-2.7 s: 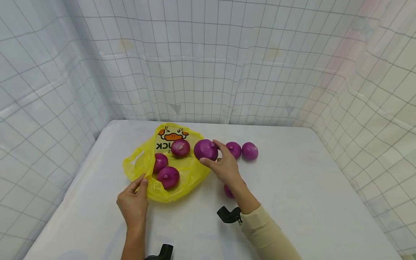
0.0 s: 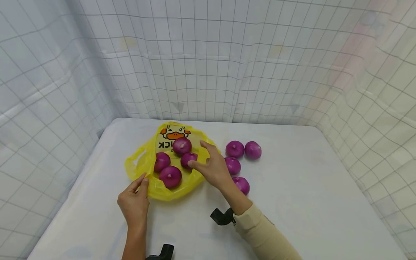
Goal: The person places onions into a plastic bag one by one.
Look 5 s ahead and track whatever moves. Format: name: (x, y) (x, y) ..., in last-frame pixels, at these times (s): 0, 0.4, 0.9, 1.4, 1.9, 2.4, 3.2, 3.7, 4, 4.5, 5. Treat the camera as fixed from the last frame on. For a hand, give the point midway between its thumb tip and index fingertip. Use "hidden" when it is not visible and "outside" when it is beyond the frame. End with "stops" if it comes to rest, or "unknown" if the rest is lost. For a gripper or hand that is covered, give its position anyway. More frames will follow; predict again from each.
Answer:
purple onion: (253, 150) (253, 150) (253, 150) (253, 150) (253, 150) (253, 150) (253, 149) (250, 144) (245, 141) (230, 140) (211, 143)
right hand: (188, 151) (199, 151) (222, 146) (241, 144) (249, 144) (248, 147) (248, 147) (245, 142) (239, 140) (225, 139) (206, 142)

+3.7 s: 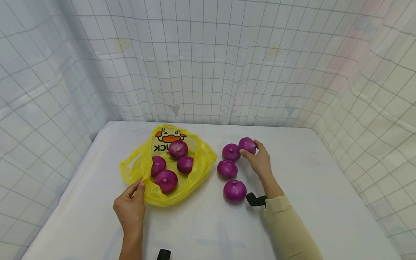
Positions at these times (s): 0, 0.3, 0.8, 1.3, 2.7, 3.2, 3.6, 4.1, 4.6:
purple onion: (247, 147) (242, 144) (227, 143) (208, 146) (172, 159) (172, 164) stops
right hand: (241, 145) (236, 143) (222, 141) (202, 145) (166, 157) (167, 158) (174, 155) (196, 159) (221, 166)

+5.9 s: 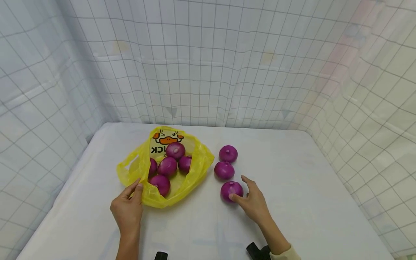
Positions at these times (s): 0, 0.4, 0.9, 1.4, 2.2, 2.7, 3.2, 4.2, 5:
purple onion: (231, 191) (231, 191) (230, 194) (228, 187) (205, 167) (192, 161) (181, 159) (169, 187) (169, 187)
right hand: (229, 185) (227, 187) (224, 190) (222, 183) (199, 163) (187, 157) (175, 155) (171, 162) (194, 160)

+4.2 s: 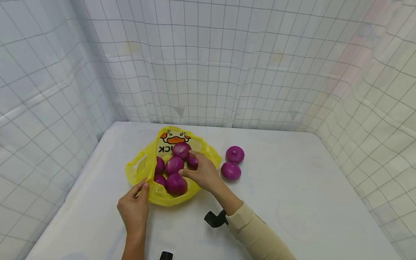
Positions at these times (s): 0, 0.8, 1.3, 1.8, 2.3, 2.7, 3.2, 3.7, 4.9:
purple onion: (231, 171) (231, 171) (231, 171) (231, 171) (231, 171) (232, 169) (232, 169) (233, 167) (214, 157)
right hand: (178, 161) (201, 160) (217, 163) (226, 167) (227, 168) (224, 168) (224, 168) (224, 164) (207, 155)

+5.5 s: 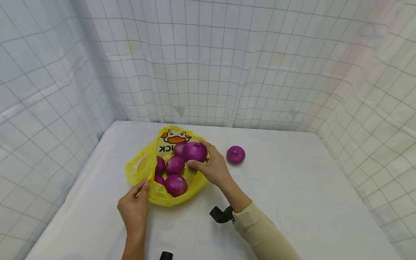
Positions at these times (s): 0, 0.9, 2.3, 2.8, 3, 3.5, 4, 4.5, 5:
purple onion: (194, 153) (174, 154) (166, 151) stops
right hand: (187, 151) (168, 152) (178, 143) (196, 144) (204, 145) (227, 147) (234, 152) stops

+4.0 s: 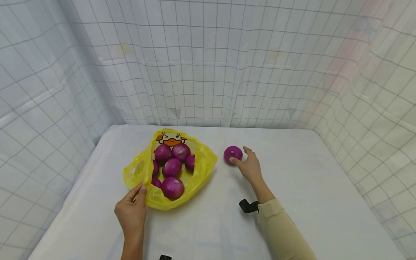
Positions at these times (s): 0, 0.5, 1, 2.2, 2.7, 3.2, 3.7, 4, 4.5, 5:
purple onion: (233, 155) (232, 155) (233, 155) (231, 155) (232, 149) (225, 145) (212, 147) (199, 149) (176, 155) (168, 161)
right hand: (231, 152) (228, 153) (228, 154) (226, 153) (227, 148) (220, 143) (208, 144) (195, 146) (171, 152) (162, 158)

